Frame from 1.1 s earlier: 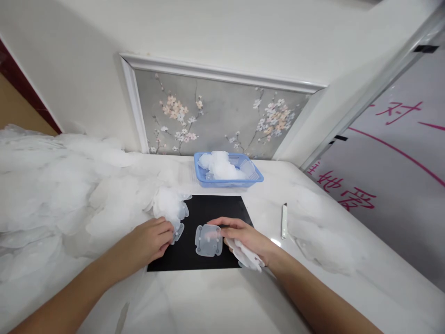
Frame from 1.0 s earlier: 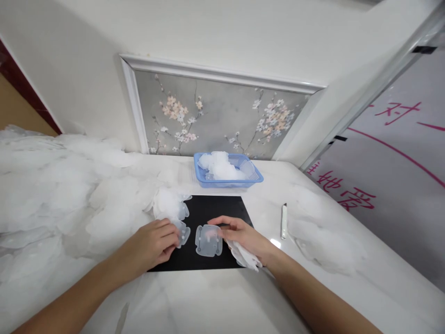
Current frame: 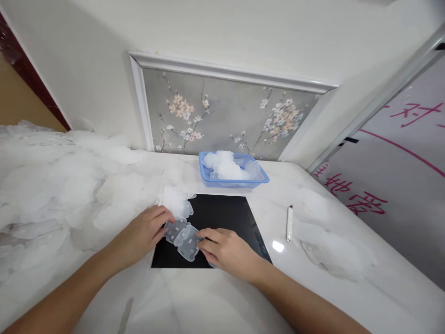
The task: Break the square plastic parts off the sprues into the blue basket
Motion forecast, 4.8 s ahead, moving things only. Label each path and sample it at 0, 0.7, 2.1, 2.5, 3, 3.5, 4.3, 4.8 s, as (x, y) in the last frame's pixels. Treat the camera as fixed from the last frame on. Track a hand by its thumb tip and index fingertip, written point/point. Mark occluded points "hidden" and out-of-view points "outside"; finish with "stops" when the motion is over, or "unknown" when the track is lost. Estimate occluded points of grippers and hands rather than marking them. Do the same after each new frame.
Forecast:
stack of translucent plastic parts: (247, 251) (254, 252) (224, 165) hidden hidden hidden hidden hidden
translucent square plastic part: (189, 243) (216, 239) hidden hidden hidden hidden hidden hidden
translucent square plastic part: (175, 231) (187, 235) (179, 245) (181, 233) (204, 239) (217, 228) (232, 238) (227, 243)
translucent square plastic part: hidden hidden hidden hidden (186, 209) (188, 229) (191, 237) (196, 238)
left hand: (166, 226)/(175, 228) (175, 240)/(178, 249) (180, 227)/(185, 231) (175, 221)/(179, 218) (177, 218)/(187, 214) (185, 226)/(183, 234) (178, 208)/(196, 218) (182, 217)/(193, 218)
right hand: (205, 248)/(196, 254) (225, 229)/(217, 228) (218, 152)/(219, 157) (208, 190)/(199, 183) (218, 232)/(217, 241) (220, 220)/(225, 217) (220, 234)/(235, 238) (210, 240)/(211, 246)

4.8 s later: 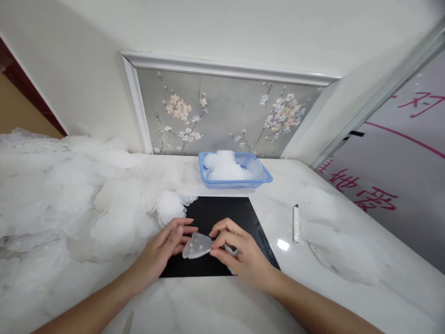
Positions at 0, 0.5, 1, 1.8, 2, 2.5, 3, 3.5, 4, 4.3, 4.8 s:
translucent square plastic part: (232, 250) (242, 248) (243, 250) (243, 248) hidden hidden hidden hidden hidden hidden hidden
translucent square plastic part: (197, 246) (214, 233) (215, 237) (219, 238) hidden hidden hidden hidden hidden hidden hidden
translucent square plastic part: hidden hidden hidden hidden (197, 254) (192, 258) (211, 253) (211, 253) (211, 253) (211, 253) (217, 253)
translucent square plastic part: hidden hidden hidden hidden hidden (189, 237) (181, 223) (175, 218) stops
stack of translucent plastic parts: hidden hidden hidden hidden (244, 243) hidden hidden hidden hidden hidden (249, 267)
left hand: (182, 223)/(194, 223) (172, 225)/(182, 219) (178, 235)/(184, 226) (181, 240)/(187, 246) (193, 269)/(192, 276) (187, 239)/(192, 239) (176, 217)/(175, 226) (174, 214)/(177, 213) (175, 215)/(179, 214) (176, 216)/(179, 215) (178, 220)/(179, 214)
right hand: (213, 247)/(214, 253) (224, 226)/(219, 221) (224, 228)/(218, 222) (226, 226)/(219, 222) (233, 223)/(226, 225) (206, 259)/(198, 254) (231, 239)/(223, 249) (232, 233)/(222, 230) (231, 246)/(214, 246) (236, 251)/(213, 254) (223, 245)/(214, 249)

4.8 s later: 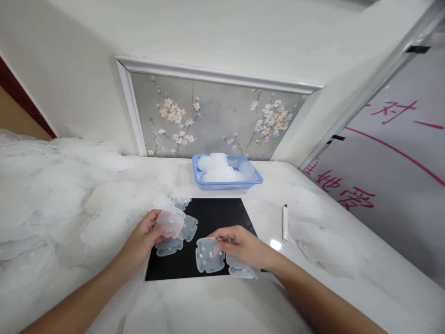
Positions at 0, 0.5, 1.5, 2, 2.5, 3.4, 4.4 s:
translucent square plastic part: (170, 223) (179, 235) (197, 243) (211, 244) (213, 250) hidden hidden
translucent square plastic part: (188, 228) (188, 228) (188, 228) (182, 229) (189, 249) (186, 251) (200, 244)
stack of translucent plastic parts: (241, 266) (243, 256) (229, 274) (247, 252) (246, 254) hidden (235, 272)
left hand: (171, 222)/(173, 217) (167, 249)/(180, 219) (180, 247)/(186, 219) (184, 246)/(190, 239) (192, 261)/(201, 260) (177, 224)/(194, 231) (170, 230)/(182, 218)
right hand: (215, 246)/(207, 250) (215, 237)/(209, 231) (206, 240)/(208, 245) (219, 233)/(210, 227) (217, 234)/(211, 227) (202, 259)/(195, 251) (209, 241)/(210, 242)

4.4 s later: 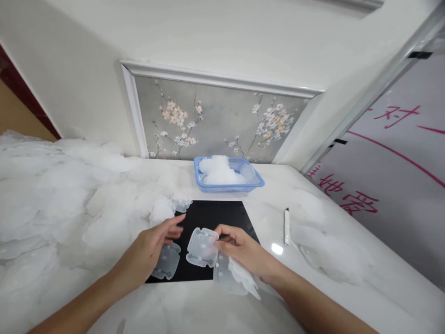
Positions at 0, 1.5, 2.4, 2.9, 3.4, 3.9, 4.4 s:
translucent square plastic part: (165, 262) (183, 261) (209, 247) (211, 249) hidden hidden hidden
stack of translucent plastic parts: (236, 276) (216, 270) (249, 267) (246, 270) (235, 260) (210, 281) (243, 264)
translucent square plastic part: hidden hidden (168, 221) (188, 257) (185, 265) (189, 276) (213, 235)
left hand: (172, 231)/(184, 220) (164, 216)/(189, 228) (164, 229)/(171, 222) (187, 266)/(197, 263) (180, 247)/(188, 233) (188, 257)/(190, 235) (163, 225)/(173, 220)
right hand: (211, 244)/(212, 245) (196, 276)/(196, 259) (220, 242)/(209, 232) (218, 246)/(210, 236) (212, 242)/(233, 244) (193, 303)/(189, 264) (217, 240)/(209, 237)

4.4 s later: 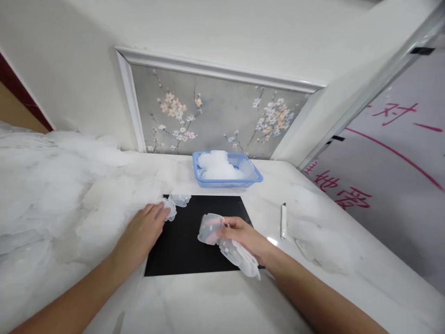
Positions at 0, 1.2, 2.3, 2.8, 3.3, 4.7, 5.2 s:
stack of translucent plastic parts: (241, 257) (246, 259) (242, 259) (244, 267) (248, 266) (192, 269) (196, 264)
translucent square plastic part: (211, 229) (209, 235) (207, 240) (209, 245) (212, 250) hidden hidden
translucent square plastic part: hidden (170, 238) (180, 240) (188, 250) (190, 251) (174, 224) (177, 222)
left hand: (161, 219)/(170, 214) (167, 226)/(166, 232) (179, 227)/(181, 220) (186, 254)/(205, 248) (182, 257)/(204, 251) (182, 241)/(184, 235) (174, 232)/(183, 242)
right hand: (215, 234)/(207, 231) (220, 240)/(209, 231) (216, 238)/(205, 230) (219, 256)/(204, 227) (216, 245)/(207, 235) (179, 227)/(188, 231) (183, 225)/(193, 228)

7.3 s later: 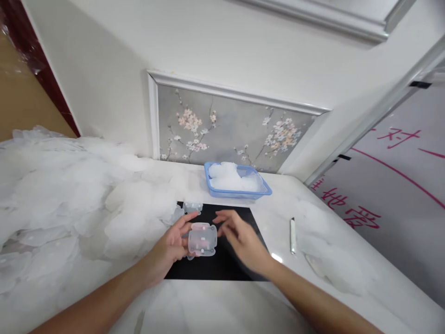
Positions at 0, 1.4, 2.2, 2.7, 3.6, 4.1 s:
translucent square plastic part: (202, 239) (228, 232) (228, 234) (230, 238) (239, 253) (247, 248)
translucent square plastic part: hidden (211, 248) (210, 242) (212, 245) (237, 234) hidden
translucent square plastic part: hidden (183, 212) (183, 212) (183, 212) (182, 212) (203, 246)
left hand: (191, 255)/(199, 212) (193, 250)/(202, 226) (189, 229)/(196, 216) (197, 239)/(199, 221) (178, 221)/(182, 221) (198, 250)/(206, 229)
right hand: (225, 224)/(217, 212) (244, 209)/(226, 218) (244, 212)/(227, 222) (232, 236)/(227, 236) (233, 231)/(225, 224) (241, 225)/(240, 231)

